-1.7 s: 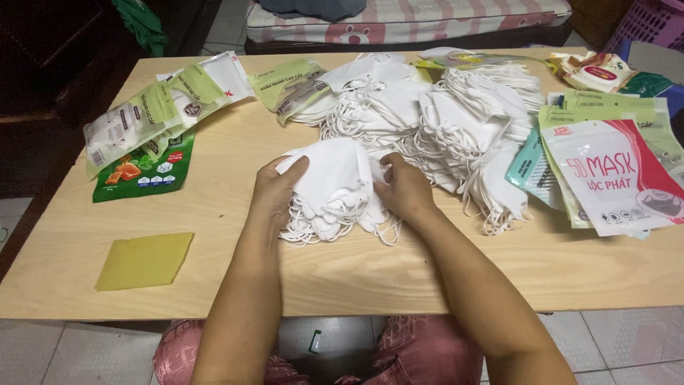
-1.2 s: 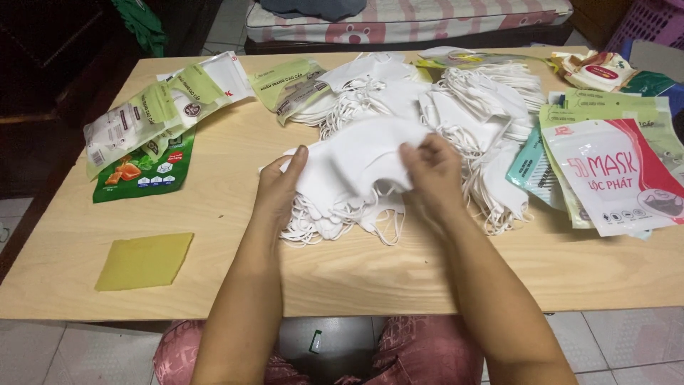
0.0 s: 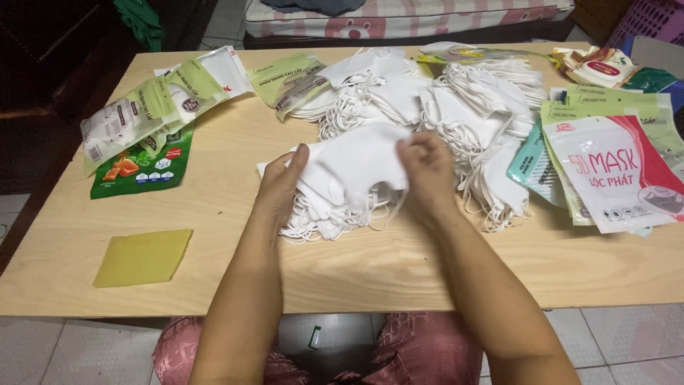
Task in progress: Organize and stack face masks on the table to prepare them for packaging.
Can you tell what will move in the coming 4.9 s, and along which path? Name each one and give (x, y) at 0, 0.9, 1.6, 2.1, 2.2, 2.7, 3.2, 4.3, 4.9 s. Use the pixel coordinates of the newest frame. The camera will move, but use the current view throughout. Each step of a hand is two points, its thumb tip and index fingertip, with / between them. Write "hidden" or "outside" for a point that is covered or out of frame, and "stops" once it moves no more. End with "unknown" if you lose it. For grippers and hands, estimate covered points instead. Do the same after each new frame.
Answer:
stack of white face masks: (318, 198) (326, 179) (333, 189) (283, 150) (281, 148) (308, 161) (357, 194) (342, 212) (348, 207)
small stack of white face masks: hidden hidden hidden (303, 215) (294, 220) (384, 190) (412, 201) stops
white face mask: hidden (400, 197) (338, 172) hidden hidden hidden hidden hidden hidden
white face mask: hidden hidden hidden hidden hidden hidden (419, 196) (348, 203) hidden
left hand: (311, 146)/(317, 153) (311, 157)/(305, 153) (316, 164)/(310, 157) (254, 146)/(267, 137) (252, 147)/(265, 138) (288, 148)/(288, 143) (339, 177)/(334, 170) (330, 191)/(330, 191) (323, 188)/(323, 186)
right hand: (403, 138)/(410, 137) (416, 168)/(416, 161) (380, 159)/(377, 149) (308, 184)/(339, 158) (299, 195)/(326, 160) (405, 186)/(417, 155) (437, 187)/(444, 180) (369, 199)/(375, 191) (452, 196)/(469, 180)

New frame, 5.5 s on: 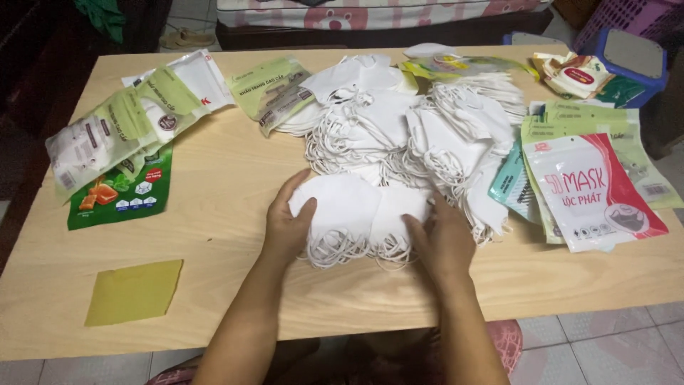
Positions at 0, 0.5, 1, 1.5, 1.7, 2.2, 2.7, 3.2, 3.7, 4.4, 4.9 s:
stack of white face masks: (337, 214) (340, 216) (337, 220) (337, 219) (327, 230) (338, 222) (328, 229) (340, 223) (335, 221) (335, 230) (335, 227)
white face mask: (402, 212) (425, 192) (339, 210) hidden hidden hidden hidden hidden hidden hidden hidden
white face mask: hidden hidden (399, 218) (416, 200) (366, 211) (340, 214) hidden hidden hidden hidden hidden
white face mask: hidden hidden hidden hidden hidden (398, 217) (383, 206) (344, 214) hidden hidden hidden
white face mask: hidden hidden hidden hidden hidden hidden hidden hidden (391, 217) (342, 227) (339, 222)
left hand: (313, 200)/(307, 172) (310, 201)/(316, 192) (317, 203)/(317, 195) (311, 206)/(320, 194) (302, 194)/(322, 198) (312, 205)/(307, 184) (314, 198)/(329, 199) (316, 206)/(300, 174) (309, 210)/(288, 169) (325, 208)/(328, 210) (322, 206)/(325, 210)
right hand: (403, 218)/(434, 195) (456, 203)/(466, 203) (405, 222)/(427, 197) (458, 200)/(463, 196) (410, 207)/(414, 196) (401, 225)/(420, 198) (424, 202)/(447, 182) (381, 222)/(395, 199) (400, 218)/(410, 192) (366, 216)/(385, 183) (369, 207)/(375, 175)

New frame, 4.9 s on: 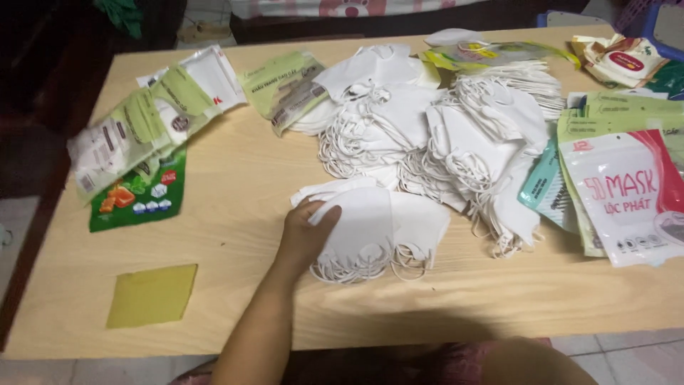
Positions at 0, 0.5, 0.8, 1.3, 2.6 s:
stack of white face masks: (351, 228) (354, 237) (357, 244) (353, 244) (351, 217)
white face mask: hidden hidden hidden (417, 235) (356, 205)
left hand: (337, 206)/(340, 210) (338, 218)/(339, 219) (343, 237)/(330, 194) (337, 229)/(344, 220) (341, 196)/(337, 187)
right hand: (385, 213)/(391, 179) (420, 256)/(412, 230) (437, 243)/(441, 221) (440, 229)/(440, 216) (416, 200)/(421, 183)

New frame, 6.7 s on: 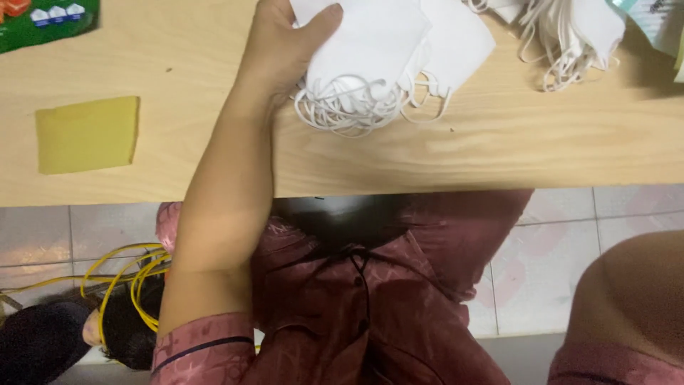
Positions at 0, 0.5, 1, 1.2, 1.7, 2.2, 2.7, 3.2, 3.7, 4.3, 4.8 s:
stack of white face masks: (353, 59) (348, 33) (367, 6) (355, 15) (342, 28) (347, 34) (338, 14) (340, 43) (357, 25) outside (395, 17)
white face mask: (454, 51) (454, 51) (454, 51) (454, 51) (453, 24) outside outside outside outside outside outside
left hand: (340, 6)/outside outside outside outside outside outside outside outside outside outside outside

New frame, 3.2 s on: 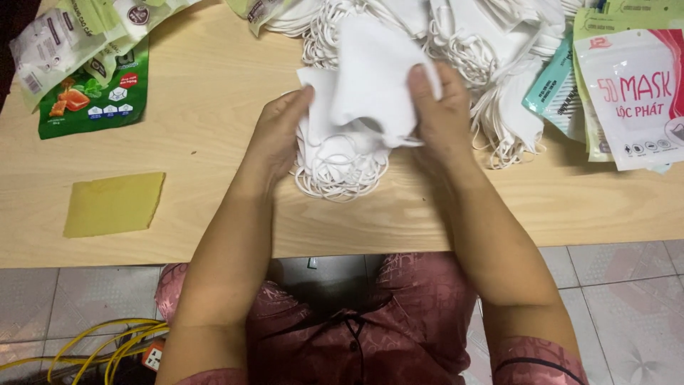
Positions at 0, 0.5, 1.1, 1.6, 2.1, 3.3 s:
stack of white face masks: (340, 150) (350, 141) (392, 116) (369, 144) stops
white face mask: (376, 80) (279, 67) (293, 83) (311, 95) (298, 98) hidden
white face mask: hidden hidden hidden (396, 109) (366, 97) hidden
left hand: (311, 91)/(325, 100) (249, 66)/(256, 60) (264, 74)/(264, 66) (287, 94)/(295, 73) (302, 79)/(314, 81) (328, 100)/(321, 91)
right hand: (416, 70)/(415, 67) (364, 114)/(387, 88) (416, 117)/(449, 71) (410, 120)/(420, 92) (383, 84)/(393, 71) (369, 100)/(371, 87)

